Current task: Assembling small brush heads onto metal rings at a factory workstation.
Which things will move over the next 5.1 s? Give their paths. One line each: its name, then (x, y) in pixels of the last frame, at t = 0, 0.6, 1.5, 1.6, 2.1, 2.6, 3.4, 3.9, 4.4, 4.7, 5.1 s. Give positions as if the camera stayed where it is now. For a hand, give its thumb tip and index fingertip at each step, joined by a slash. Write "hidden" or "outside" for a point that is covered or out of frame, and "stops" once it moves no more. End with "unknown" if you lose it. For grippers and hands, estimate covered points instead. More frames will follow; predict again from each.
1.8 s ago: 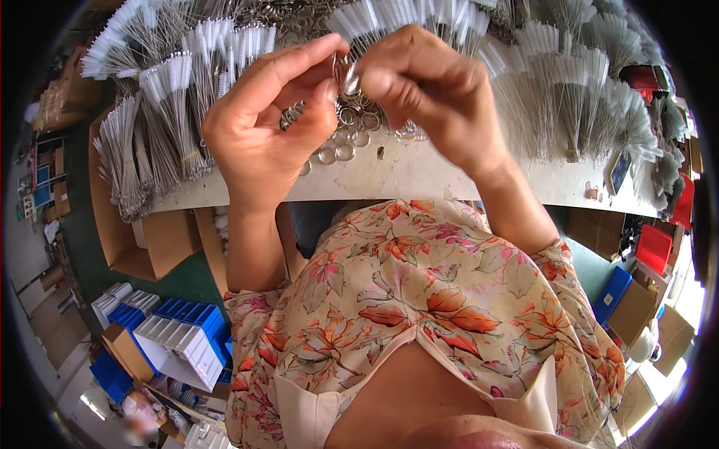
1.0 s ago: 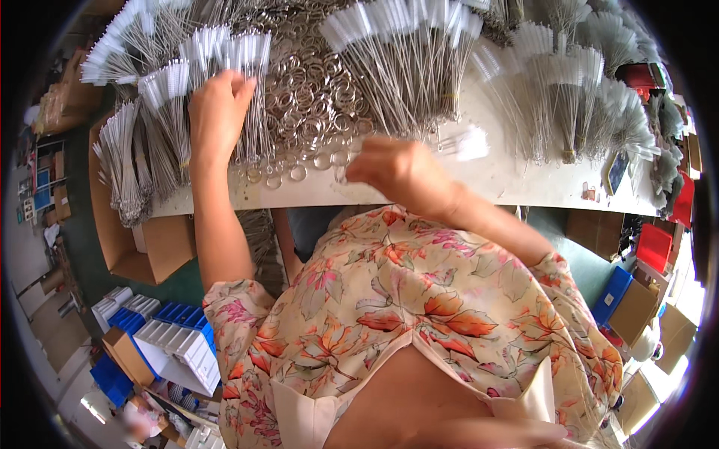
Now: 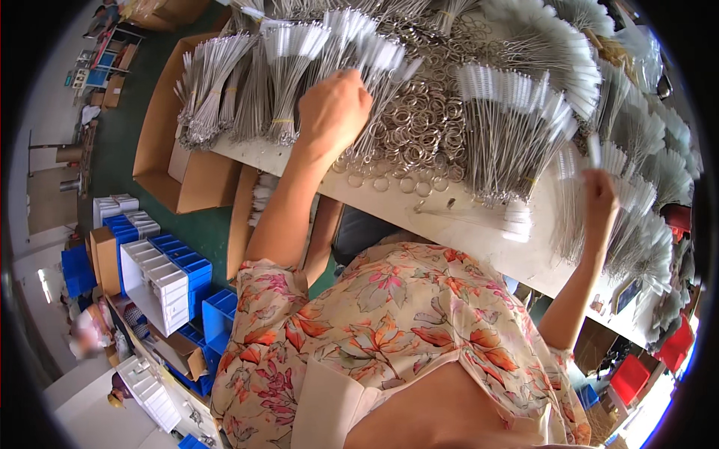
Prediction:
metal ring: (419, 208) (419, 208) (419, 208) (419, 208) (419, 208) (419, 208) (419, 208) (415, 203) (446, 194) (476, 198) (487, 199)
bunch of large white wire brushes: (483, 218) (483, 218) (483, 218) (483, 218) (483, 218) (483, 218) (483, 218) (483, 218) (467, 204) (483, 214) (488, 217)
bunch of thin white wire brushes: hidden hidden hidden hidden (454, 27) (538, 95) (512, 190) (570, 286) (473, 215) (493, 215) (501, 215)
left hand: (360, 91)/(355, 93) (242, 82)/(239, 89) (246, 17)/(250, 7) (304, 10)/(309, 1) (440, 51)/(447, 70) (534, 123)/(536, 115) (506, 215)/(540, 134) (415, 203)/(407, 198) (433, 189)/(450, 182) (459, 188)/(489, 182) (462, 193)/(499, 182)
right hand: (586, 176)/(587, 173) (600, 199)/(603, 197) (655, 236)/(657, 239) (651, 223)/(653, 224) (672, 231)/(672, 225) (521, 119)/(515, 92) (512, 178)/(500, 181) (529, 266)/(530, 262) (463, 208)/(456, 206) (491, 204)/(475, 206) (506, 204)/(488, 209)

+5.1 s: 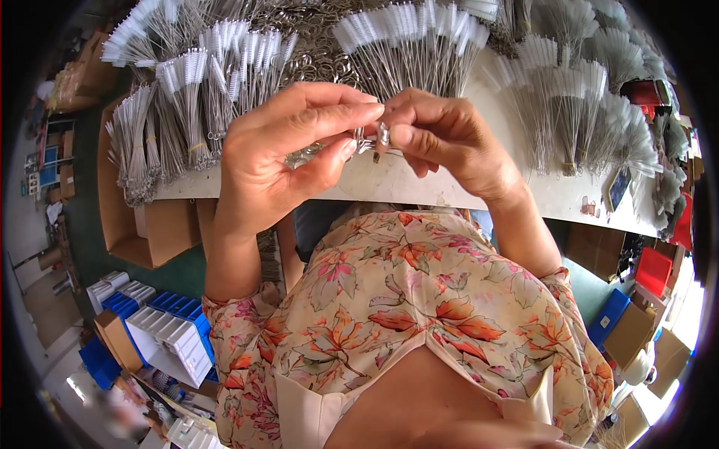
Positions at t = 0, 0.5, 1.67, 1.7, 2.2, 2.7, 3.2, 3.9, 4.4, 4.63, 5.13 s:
metal ring: (358, 132) (384, 115) (404, 16) (405, 19) (396, 43) (337, 58) (249, 85) hidden hidden hidden hidden
bunch of large white wire brushes: (393, 153) (411, 138) (417, 86) (421, 87) (407, 108) (342, 100) (294, 149) (251, 191) (245, 197) (245, 188) hidden
bunch of thin white wire brushes: (399, 144) (424, 108) (419, 65) (420, 63) (414, 95) (353, 96) (295, 141) (251, 190) (245, 196) (245, 188) hidden
left hand: (337, 140)/(367, 109) (351, 123)/(386, 89) (352, 35)/outside (351, 36)/outside (351, 37)/(368, 19) (311, 44)/(329, 38) (234, 83)/(260, 62) (288, 201)/(285, 200) (270, 194)/(265, 187) (261, 182)/(250, 175) (267, 182)/(259, 178)
right hand: (396, 130)/(385, 144) (427, 90)/(402, 100) (426, 40)/(414, 31) (433, 33)/(418, 24) (418, 42)/(403, 35) (370, 70)/(360, 65) (305, 109)/(308, 89) (361, 188)/(359, 183) (334, 209)/(329, 204) (313, 209)/(309, 208) (307, 212)/(315, 212)

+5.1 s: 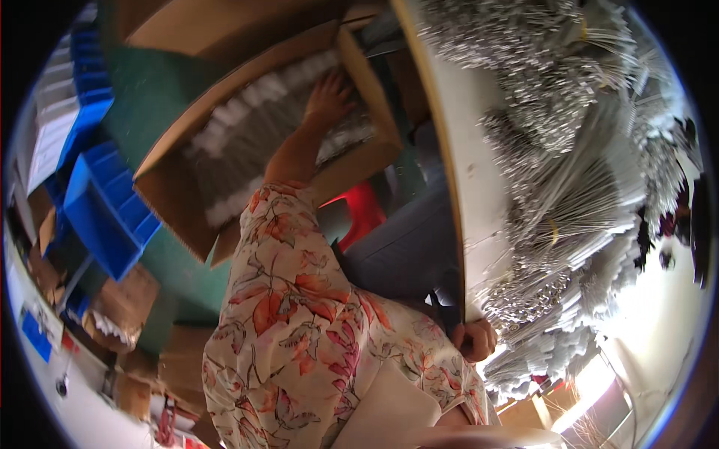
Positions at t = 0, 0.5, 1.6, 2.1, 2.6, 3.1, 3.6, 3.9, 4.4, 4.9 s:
bunch of large white wire brushes: hidden hidden hidden hidden hidden hidden (574, 261) (577, 261) (575, 252) (607, 259)
left hand: (353, 103)/(350, 85) (250, 147)/(255, 150) (244, 134)/(231, 130) (670, 131)/(669, 109) (634, 96)/(634, 82) (638, 88)/(632, 71) (646, 83)/(641, 73) unknown
right hand: (460, 321)/(465, 330) (463, 316)/(465, 326) (454, 319)/(460, 324) (553, 321)/(554, 317) (597, 252)/(598, 246) (629, 282)/(628, 277) (573, 267)/(575, 268) (567, 267)/(571, 274) (573, 256)/(576, 264) (605, 269)/(609, 266)

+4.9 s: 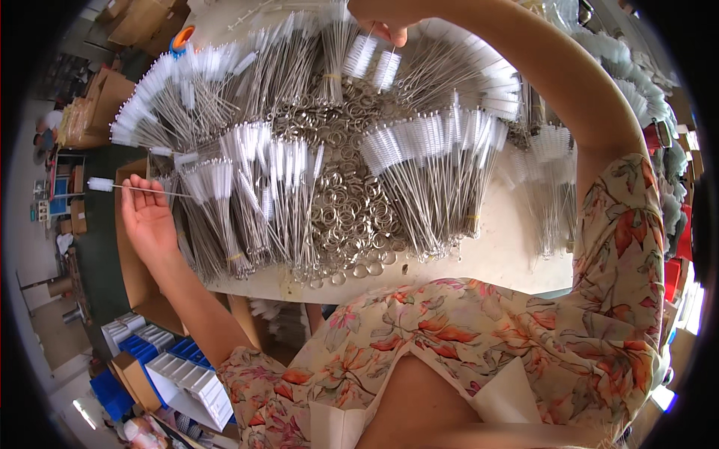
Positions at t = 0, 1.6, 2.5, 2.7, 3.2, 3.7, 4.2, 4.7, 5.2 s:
bunch of large white wire brushes: (376, 39) hidden (478, 153) (454, 271) (546, 243) (486, 281) (479, 265) (476, 276) (439, 291)
metal ring: hidden hidden hidden hidden hidden hidden (363, 190) (411, 240) (390, 263)
left hand: (123, 195)/(128, 181) (213, 56)/(216, 48) (483, 181)/(488, 167) (479, 248)/(480, 238) (463, 292)/(465, 276) (426, 277)/(426, 262) (368, 193)/(365, 189) (408, 264)/(413, 243) (401, 292)/(405, 272)
right hand: (398, 34)/(395, 27) (569, 47)/(569, 47) (503, 196)/(488, 161) (506, 212)/(489, 202) (500, 257)/(499, 255) (460, 286)/(458, 287) (446, 262)/(441, 259) (427, 291)/(425, 282) (426, 300)/(424, 292)

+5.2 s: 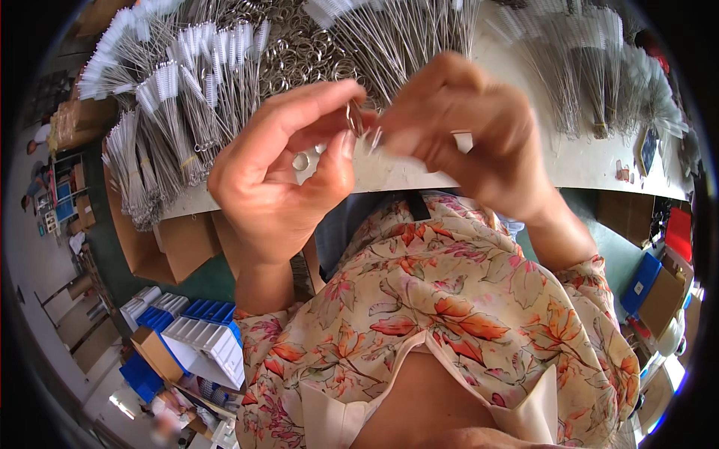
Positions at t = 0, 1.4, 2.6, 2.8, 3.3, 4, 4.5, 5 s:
bunch of large white wire brushes: (427, 140) (380, 130) (448, 138) stops
metal ring: (354, 117) (344, 112) (367, 154) stops
left hand: (356, 132)/(349, 86) (333, 130)/(322, 90) (277, 59)/(267, 65) (271, 57)/(262, 64) (221, 40)/(223, 47) (112, 158)/(118, 147) (134, 154)/(141, 161) (148, 156)/(150, 162)
right hand: (398, 137)/(394, 126) (355, 109)/(354, 118) (369, 19)/(379, 14) (352, 27)/(374, 8) (383, 8)/(397, 3) outside outside (639, 45)/(626, 39)

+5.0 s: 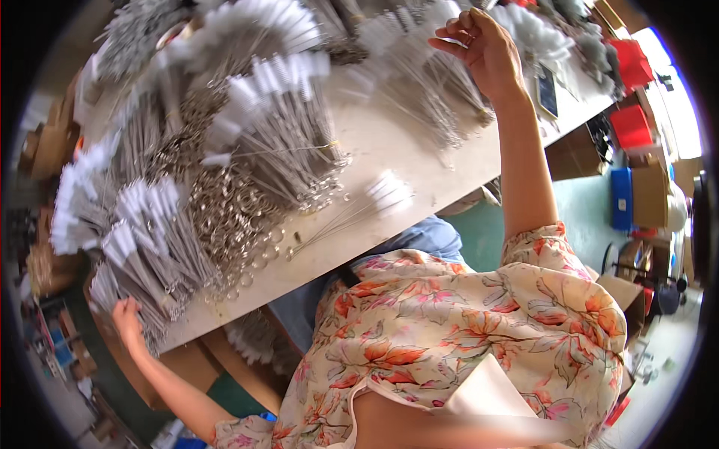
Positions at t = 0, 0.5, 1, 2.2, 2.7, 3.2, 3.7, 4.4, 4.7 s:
bunch of large white wire brushes: (354, 213) (354, 213) (354, 213) (354, 213) (354, 213) (354, 213) (354, 227) (287, 272) (270, 268)
metal ring: (291, 253) (291, 253) (291, 253) (291, 253) (291, 253) (291, 253) (263, 266) (241, 281) (233, 281)
bunch of thin white wire brushes: hidden hidden (95, 294) (302, 263) (295, 248) (481, 167) (314, 263) (276, 265) (249, 283)
left hand: (130, 296)/(133, 300) (125, 296)/(127, 299) (102, 310)/(101, 299) (294, 228)/(288, 215) (305, 303)/(254, 210) (274, 250)/(265, 240) (259, 266)/(255, 255) (245, 288)/(222, 263) (230, 282)/(201, 262)
right hand: (473, 15)/(458, 20) (394, 97)/(393, 93) (504, 5)/(502, 7) (280, 164)/(253, 181) (279, 254)/(283, 259) (432, 183)/(431, 177) (298, 267)/(294, 263) (266, 266)/(267, 267) (233, 274)/(233, 265)

